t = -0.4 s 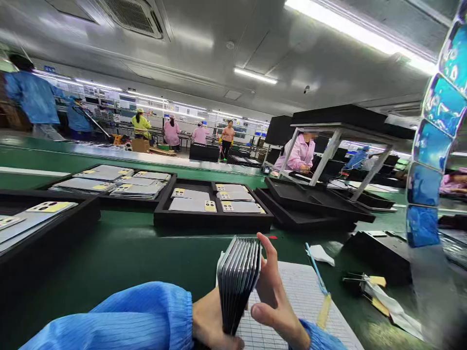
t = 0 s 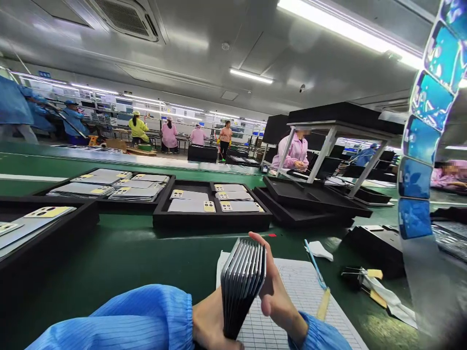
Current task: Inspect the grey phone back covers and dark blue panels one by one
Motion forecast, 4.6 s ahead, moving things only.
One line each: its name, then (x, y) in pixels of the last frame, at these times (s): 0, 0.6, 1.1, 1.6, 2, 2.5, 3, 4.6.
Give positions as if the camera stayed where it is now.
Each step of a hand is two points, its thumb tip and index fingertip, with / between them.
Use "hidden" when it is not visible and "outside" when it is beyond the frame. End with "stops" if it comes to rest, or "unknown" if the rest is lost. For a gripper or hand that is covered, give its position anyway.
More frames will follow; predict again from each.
stack of grey and blue phone back covers: (241, 286) (231, 311) (231, 304) (232, 309) (233, 308) (232, 308) (231, 309) (228, 288)
right hand: (271, 310)/(251, 236) (243, 268)/(232, 253) (242, 262)/(238, 254) (241, 265)/(238, 258) (244, 269)/(239, 260) (239, 270)/(233, 259) (238, 269)/(233, 260) (220, 315)/(218, 305)

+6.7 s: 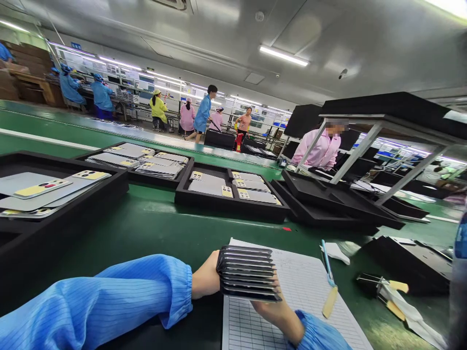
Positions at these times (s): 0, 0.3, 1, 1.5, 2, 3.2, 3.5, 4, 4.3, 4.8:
stack of grey and blue phone back covers: (248, 272) (248, 297) (241, 298) (223, 265) (224, 274) stops
pointed bamboo stick: (330, 302) (330, 302) (330, 302) (330, 302) (330, 302) (330, 302) (330, 302) (340, 331) (252, 317) (240, 318)
left hand: (252, 275)/(256, 266) (245, 270)/(243, 278) (239, 271)/(238, 276) (224, 244)/(234, 236) (224, 246)/(234, 243) stops

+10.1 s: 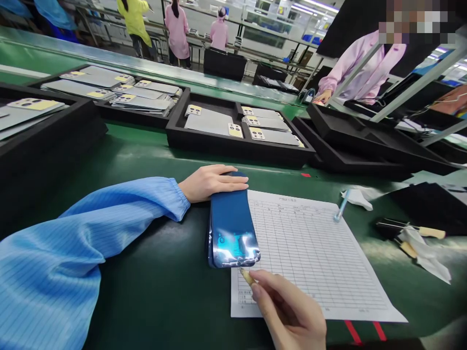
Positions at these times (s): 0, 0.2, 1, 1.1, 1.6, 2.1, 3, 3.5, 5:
pointed bamboo stick: (251, 281) (249, 279) (248, 279) (247, 279) (245, 279) (264, 298) (269, 283) (268, 278) (297, 309)
right hand: (254, 288)/(252, 277) (253, 287)/(249, 276) (251, 290)/(247, 276) (251, 290)/(247, 278) (251, 286)/(244, 278) (255, 293)/(251, 281) (248, 270)/(244, 261) (270, 287)/(262, 265) (272, 294)/(271, 285)

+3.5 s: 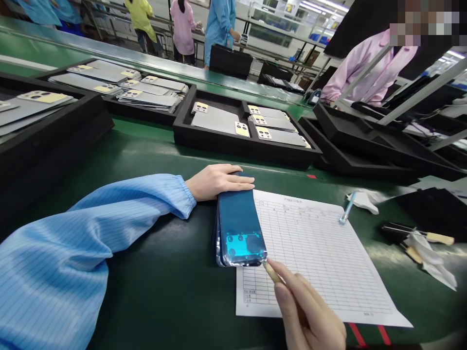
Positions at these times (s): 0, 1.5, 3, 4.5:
pointed bamboo stick: (276, 278) (306, 310) (306, 307) (313, 284)
right hand: (278, 287)/(270, 265) (279, 294)/(279, 285) (279, 289)/(278, 280) (283, 271)/(276, 267)

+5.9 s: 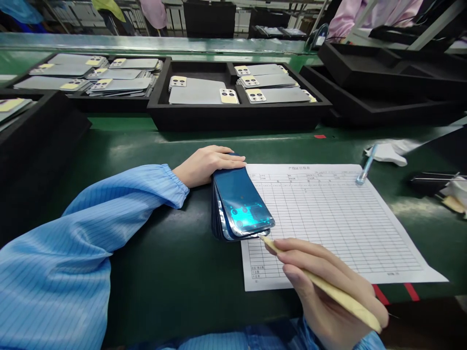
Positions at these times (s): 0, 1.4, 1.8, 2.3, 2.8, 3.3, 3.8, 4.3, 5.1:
pointed bamboo stick: (321, 284) (317, 275) (315, 274) (312, 279) (307, 282) (315, 281) (313, 279) (316, 280) (312, 276)

